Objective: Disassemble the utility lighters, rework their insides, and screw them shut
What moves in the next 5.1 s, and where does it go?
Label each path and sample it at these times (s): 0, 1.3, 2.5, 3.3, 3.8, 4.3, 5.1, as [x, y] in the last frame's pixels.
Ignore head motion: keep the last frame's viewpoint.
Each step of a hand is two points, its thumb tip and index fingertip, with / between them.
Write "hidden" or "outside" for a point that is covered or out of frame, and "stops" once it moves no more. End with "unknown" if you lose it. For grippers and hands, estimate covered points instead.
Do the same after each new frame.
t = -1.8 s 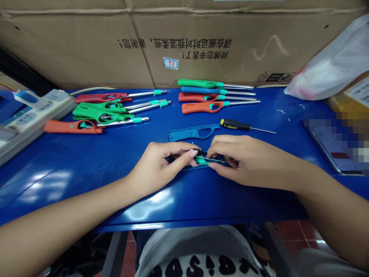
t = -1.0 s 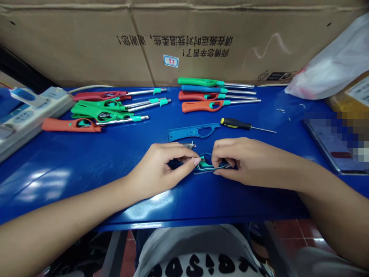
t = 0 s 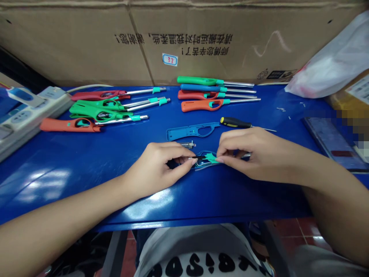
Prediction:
teal plastic trigger: [211, 158] [214, 148] [218, 166] [209, 161] [206, 156] [203, 156] [203, 156]
metal nozzle tube with hose: [246, 155] hidden hidden hidden hidden [253, 151] hidden
left hand: [196, 162]/[198, 160] [197, 163]/[199, 161] [195, 165]/[201, 160] [197, 164]/[202, 161] [197, 160]/[200, 153] [195, 170]/[200, 151] [193, 169]/[200, 157]
right hand: [220, 158]/[225, 166] [210, 151]/[211, 149] [216, 171]/[213, 170] [204, 157]/[202, 162] [202, 155]/[202, 155] [202, 153]/[201, 154] [212, 156]/[213, 164]

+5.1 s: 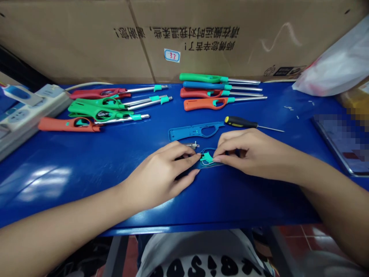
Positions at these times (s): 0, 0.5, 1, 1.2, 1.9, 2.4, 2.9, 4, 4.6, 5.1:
right hand: [217, 158]/[217, 166] [222, 159]/[221, 166] [216, 157]/[214, 167] [216, 152]/[223, 157] [233, 154]/[232, 155] [231, 152]/[230, 157] [231, 151]/[228, 160] [229, 151]/[231, 161] [223, 154]/[228, 157] [223, 147]/[230, 155]

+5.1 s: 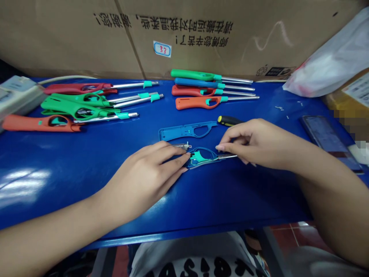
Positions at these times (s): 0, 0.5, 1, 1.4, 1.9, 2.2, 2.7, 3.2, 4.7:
metal nozzle tube with hose: [232, 155] [234, 153] [236, 151] [238, 148] [240, 148] [240, 149] [239, 149] hidden hidden
left hand: [185, 171]/[192, 158] [186, 171]/[190, 159] [181, 172]/[194, 165] stops
right hand: [216, 148]/[223, 156] [218, 157]/[221, 156] [213, 160]/[212, 165] [223, 157]/[222, 160] [226, 153]/[222, 154] [224, 153]/[223, 157] [222, 156]/[220, 162] [225, 154]/[222, 165] [225, 155]/[231, 166]

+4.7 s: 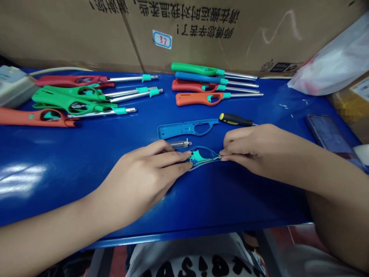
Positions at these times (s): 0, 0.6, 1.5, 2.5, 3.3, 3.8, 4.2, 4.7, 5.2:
clear gas tank: [180, 144] [180, 144] hidden hidden [176, 147] [181, 132] [181, 137] [181, 157] [179, 159]
blue lighter housing half with internals: [195, 162] [195, 163] [196, 164] [197, 163] [186, 164] [187, 162] [187, 164] stops
left hand: [183, 173]/[195, 166] [183, 172]/[196, 165] [180, 170]/[193, 165] [181, 170]/[194, 165] [171, 148]/[172, 144] [175, 143]/[178, 135] [183, 147]/[186, 151] [189, 164]/[195, 158] [186, 168]/[191, 156]
right hand: [226, 154]/[232, 165] [219, 156]/[227, 159] [221, 157]/[224, 158] [218, 155]/[221, 159] [205, 166]/[202, 170] [204, 165]/[202, 169] [204, 166]/[204, 168] [205, 166]/[206, 169] [206, 162]/[201, 166]

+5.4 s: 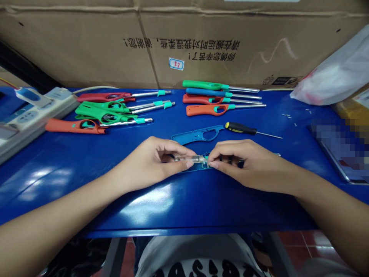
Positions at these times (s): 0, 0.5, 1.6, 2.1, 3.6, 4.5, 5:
left hand: [198, 165]/[199, 158] [196, 157]/[195, 163] [197, 163]/[199, 168] [197, 165]/[203, 166] [198, 162]/[200, 166] [195, 165]/[204, 157] [197, 165]/[205, 159]

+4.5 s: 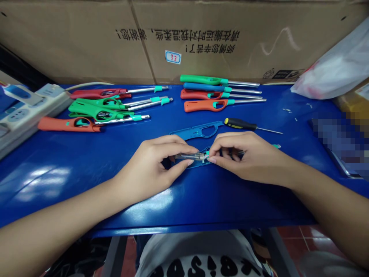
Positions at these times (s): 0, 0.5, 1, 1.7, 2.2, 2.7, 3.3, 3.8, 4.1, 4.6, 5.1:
blue lighter housing half with internals: [197, 164] [197, 164] [197, 164] [200, 163] [200, 161] [200, 161] [200, 160] [207, 160] stops
left hand: [193, 162]/[203, 154] [196, 162]/[204, 156] [196, 162]/[203, 155] [192, 165]/[199, 159] [194, 164]/[200, 158] [194, 162]/[198, 159] [192, 161]/[196, 159] [196, 168]/[208, 159] stops
right hand: [211, 159]/[212, 163] [209, 158]/[210, 164] [208, 158]/[210, 164] [212, 151]/[212, 156] [215, 149]/[210, 145] [212, 153]/[208, 149] [211, 157]/[207, 150] [224, 161]/[224, 157] [221, 161]/[223, 160] [221, 157]/[221, 163] [223, 156]/[221, 163]

